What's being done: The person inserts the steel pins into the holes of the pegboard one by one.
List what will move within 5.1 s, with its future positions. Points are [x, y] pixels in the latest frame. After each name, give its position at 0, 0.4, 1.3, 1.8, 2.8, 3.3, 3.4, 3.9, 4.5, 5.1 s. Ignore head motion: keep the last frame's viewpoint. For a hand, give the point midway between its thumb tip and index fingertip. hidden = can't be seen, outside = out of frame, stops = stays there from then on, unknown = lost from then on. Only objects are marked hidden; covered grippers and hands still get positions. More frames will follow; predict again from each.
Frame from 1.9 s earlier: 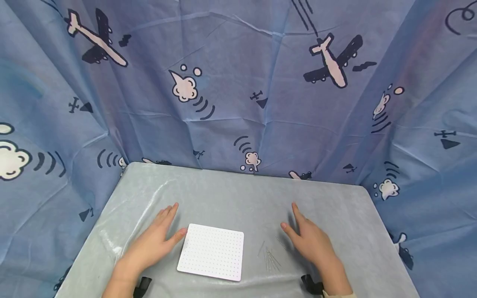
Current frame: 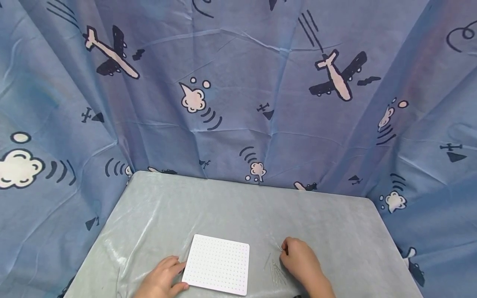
thin steel pin: hidden [286, 247] [244, 248] [231, 250] stops
right hand: [292, 252] [294, 251] [256, 246] [245, 249] [240, 248] [278, 252] [282, 257] [286, 269] [283, 268] [286, 264]

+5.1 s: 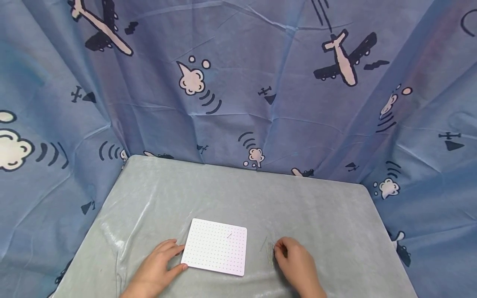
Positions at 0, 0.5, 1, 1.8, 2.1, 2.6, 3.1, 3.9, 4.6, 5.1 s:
thin steel pin: [274, 248] [271, 236] [258, 229] [232, 240] stops
right hand: [284, 248] [280, 238] [267, 230] [244, 239] [243, 240] [243, 241] [245, 238] [284, 251] [283, 253] [286, 254]

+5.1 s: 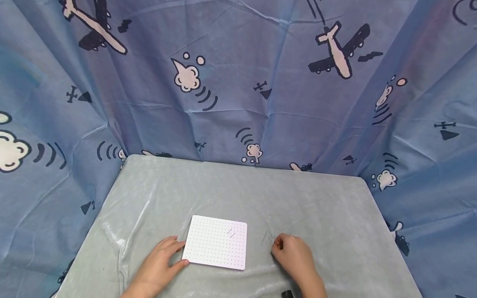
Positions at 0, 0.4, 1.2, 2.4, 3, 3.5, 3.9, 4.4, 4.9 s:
thin steel pin: hidden hidden [274, 242] [241, 239] [227, 239] stops
right hand: [285, 248] [281, 245] [283, 245] [251, 240] [238, 240] [237, 240] [235, 240] [251, 239] [278, 237]

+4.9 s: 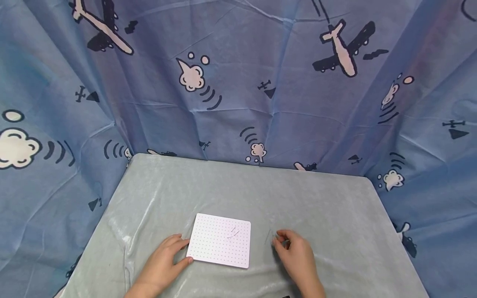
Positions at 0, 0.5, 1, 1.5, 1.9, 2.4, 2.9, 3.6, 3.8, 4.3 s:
thin steel pin: hidden hidden hidden hidden [279, 238] [267, 235] [240, 238] [233, 240] stops
right hand: [282, 236] [285, 242] [283, 240] [285, 240] [288, 237] [275, 234] [251, 239] [244, 241] stops

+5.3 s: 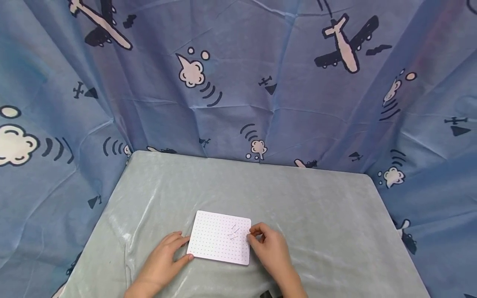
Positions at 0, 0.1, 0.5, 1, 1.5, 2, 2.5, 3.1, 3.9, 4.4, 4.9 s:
thin steel pin: hidden hidden hidden hidden hidden hidden hidden [277, 238] [266, 234] [243, 235] [239, 235]
right hand: [257, 234] [263, 232] [279, 232] [285, 236] [283, 239] [286, 243] [286, 243] [288, 243] [277, 236] [255, 236] [251, 236]

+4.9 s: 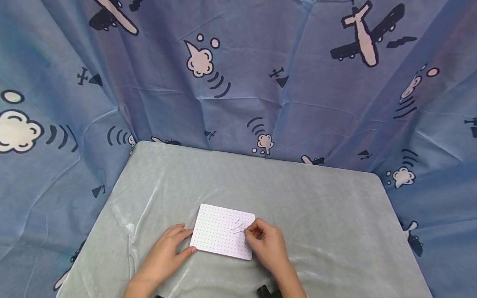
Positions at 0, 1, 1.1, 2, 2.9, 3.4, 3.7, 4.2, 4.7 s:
thin steel pin: hidden hidden hidden hidden [279, 236] [281, 235] [280, 233] [260, 229] [247, 234]
right hand: [256, 233] [268, 227] [275, 226] [288, 235] [289, 238] [292, 238] [291, 237] [270, 232] [258, 236]

